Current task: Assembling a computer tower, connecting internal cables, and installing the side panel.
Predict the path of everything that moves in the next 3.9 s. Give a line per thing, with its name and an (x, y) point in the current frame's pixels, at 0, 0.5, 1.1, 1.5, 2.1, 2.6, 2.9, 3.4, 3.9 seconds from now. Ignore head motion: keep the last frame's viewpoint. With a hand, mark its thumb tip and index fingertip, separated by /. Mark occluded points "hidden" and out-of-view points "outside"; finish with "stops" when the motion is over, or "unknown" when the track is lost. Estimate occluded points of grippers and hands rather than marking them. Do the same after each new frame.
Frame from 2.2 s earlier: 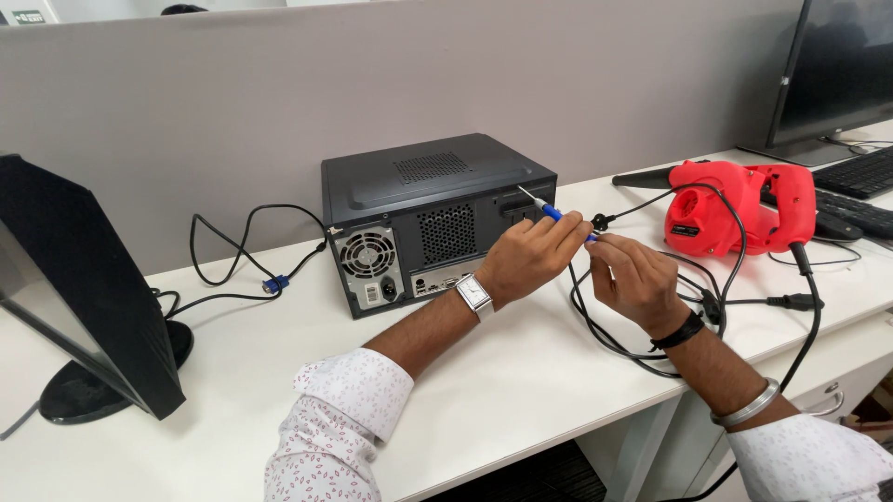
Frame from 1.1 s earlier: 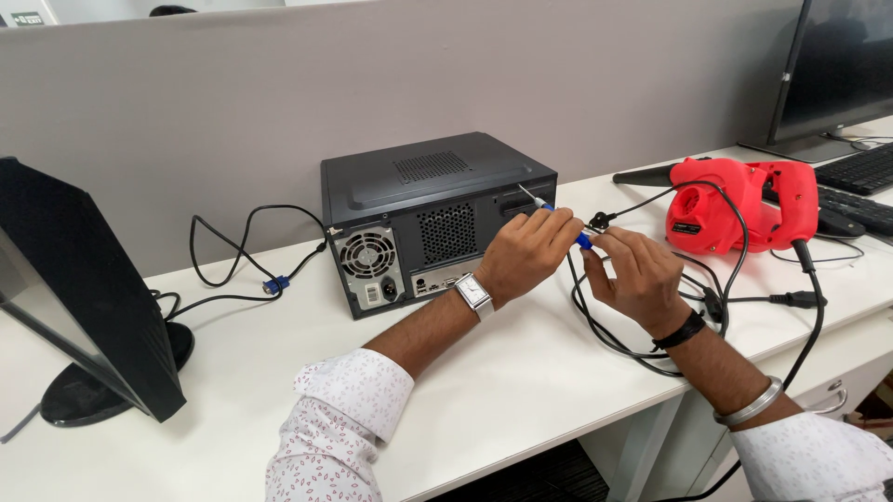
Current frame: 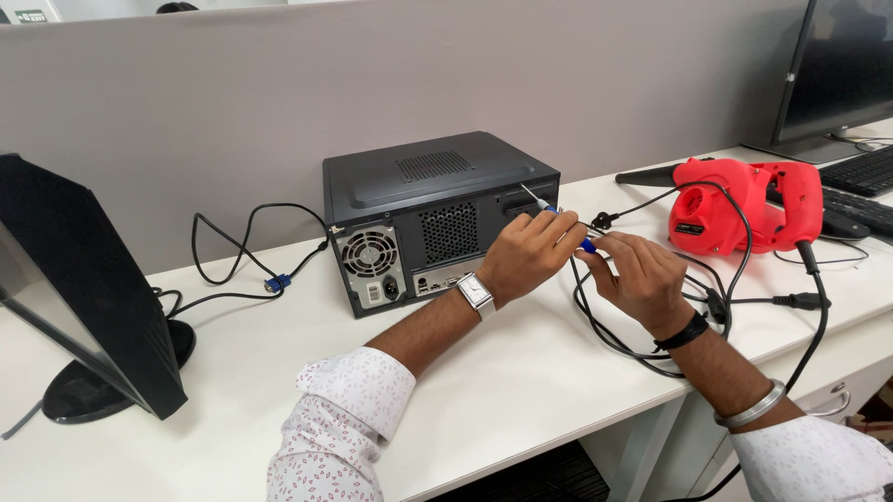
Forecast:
blue-handled screwdriver: (555, 215) (556, 213) (598, 214) (658, 226) (675, 230) (698, 231) (719, 250) (732, 300) (734, 312)
left hand: (572, 235)/(579, 224) (574, 236)/(583, 220) (561, 211)/(557, 183) (509, 202)/(493, 186) (534, 213)/(516, 209) (522, 195)/(512, 200) (569, 225)/(561, 217) (636, 339)/(660, 333) (641, 349)/(647, 348)
right hand: (582, 247)/(600, 240) (585, 247)/(602, 239) (624, 218)/(639, 212) (699, 205)/(696, 212) (714, 214)/(717, 210) (744, 214)/(731, 217) (770, 220)/(752, 225) (771, 269)/(751, 275) (785, 282)/(762, 285)

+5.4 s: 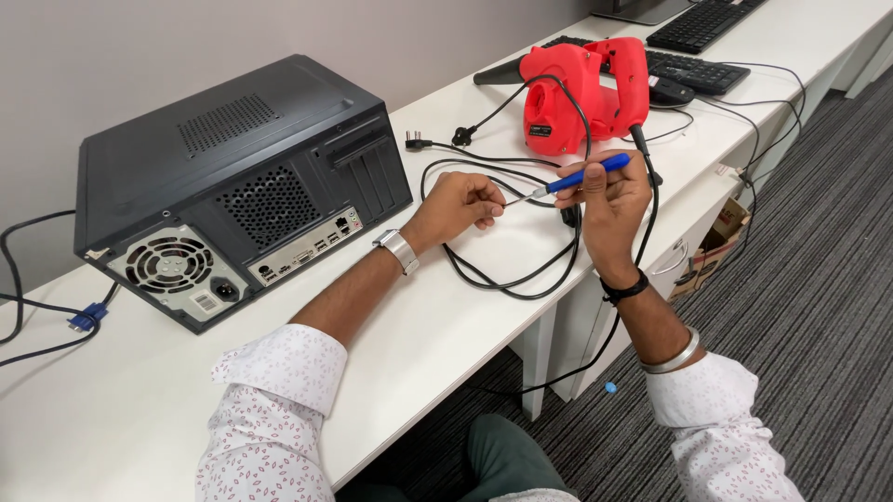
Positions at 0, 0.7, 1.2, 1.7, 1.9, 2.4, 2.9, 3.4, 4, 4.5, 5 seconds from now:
blue-handled screwdriver: (565, 183) (530, 191) (360, 252) (314, 246) (308, 249) (314, 249) (315, 249) (315, 248) (315, 243) (316, 228) (320, 225)
small black screw: (502, 206) (499, 165) (338, 211) (280, 189) (274, 192) (280, 194) (280, 195) (281, 192) (281, 192) (315, 184) (327, 188)
left hand: (499, 207)/(500, 207) (453, 171)/(450, 169) (297, 219)/(295, 205) (253, 206)/(251, 190) (243, 210)/(245, 193) (249, 219)/(252, 197) (250, 217)/(253, 198) (251, 215)/(255, 197) (253, 213)/(250, 198) (294, 227)/(288, 210) (329, 227)/(313, 212)
right hand: (594, 162)/(593, 162) (567, 200)/(576, 181) (394, 293)/(392, 289) (348, 286)/(340, 283) (348, 286)/(340, 285) (352, 286)/(344, 283) (353, 287)/(345, 283) (353, 285)/(347, 283) (354, 277)/(348, 275) (340, 262)/(339, 244) (374, 263)/(366, 253)

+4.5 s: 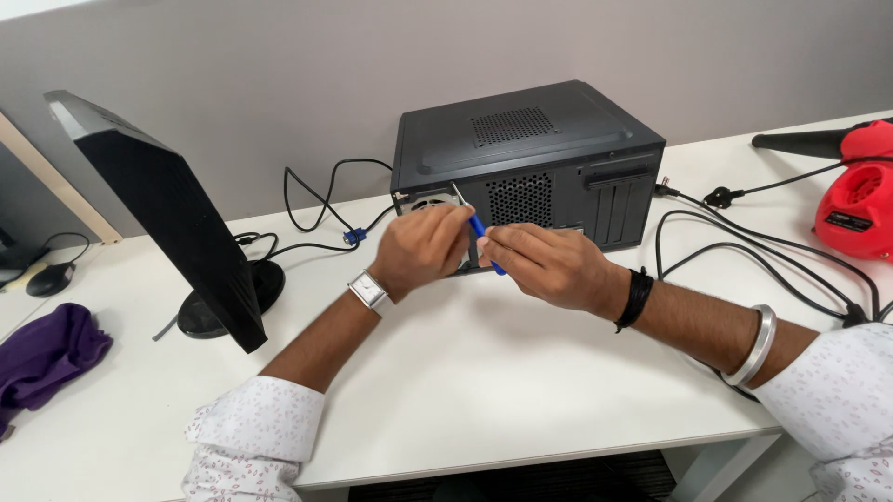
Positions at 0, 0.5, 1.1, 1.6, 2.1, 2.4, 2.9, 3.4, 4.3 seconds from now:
blue-handled screwdriver: (477, 226) (482, 225) (479, 218) (482, 213) (480, 217) (483, 214) stops
left hand: (464, 221)/(463, 205) (493, 230)/(485, 213) (503, 235)/(500, 217) (511, 246)/(494, 225) (484, 230)/(476, 207) (499, 239)/(493, 222) (499, 233)/(503, 215) (503, 235)/(487, 227) (511, 241)/(500, 221)
right hand: (483, 261)/(487, 245) (512, 273)/(506, 261) (512, 276)/(506, 265) (507, 261)/(515, 241) (493, 267)/(510, 251) (502, 254)/(507, 243) (515, 250)/(507, 238) (496, 259)/(526, 234) (496, 251)/(526, 233)

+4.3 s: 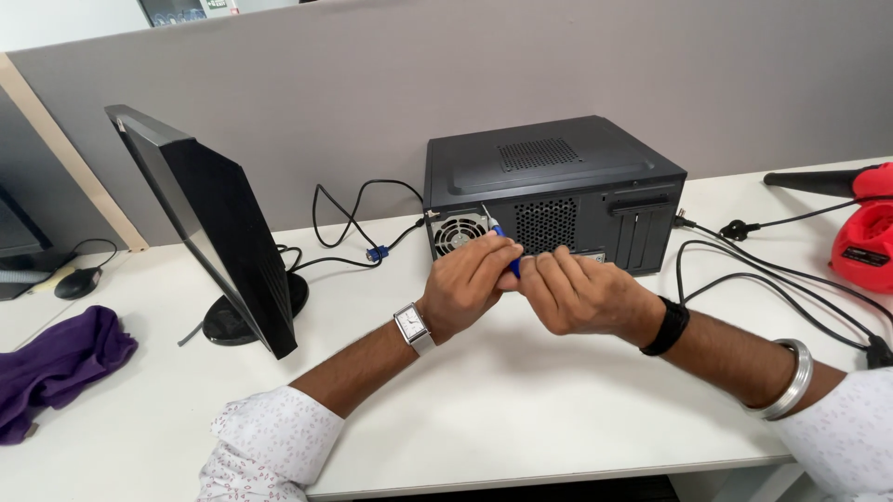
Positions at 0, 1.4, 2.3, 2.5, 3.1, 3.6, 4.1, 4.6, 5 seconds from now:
left hand: (525, 268)/(515, 248) (517, 267)/(522, 230) (517, 273)/(512, 261) (516, 272)/(526, 261) (517, 271)/(514, 263) (527, 278)/(516, 265) (522, 265)/(511, 254) (514, 266)/(511, 253) (518, 264)/(516, 246)
right hand: (511, 277)/(540, 261) (523, 287)/(513, 274) (520, 294)/(538, 279) (515, 297)/(513, 274) (515, 297)/(510, 276) (512, 298)/(528, 273) (519, 282)/(512, 270) (512, 287)/(528, 272) (519, 287)/(527, 269)

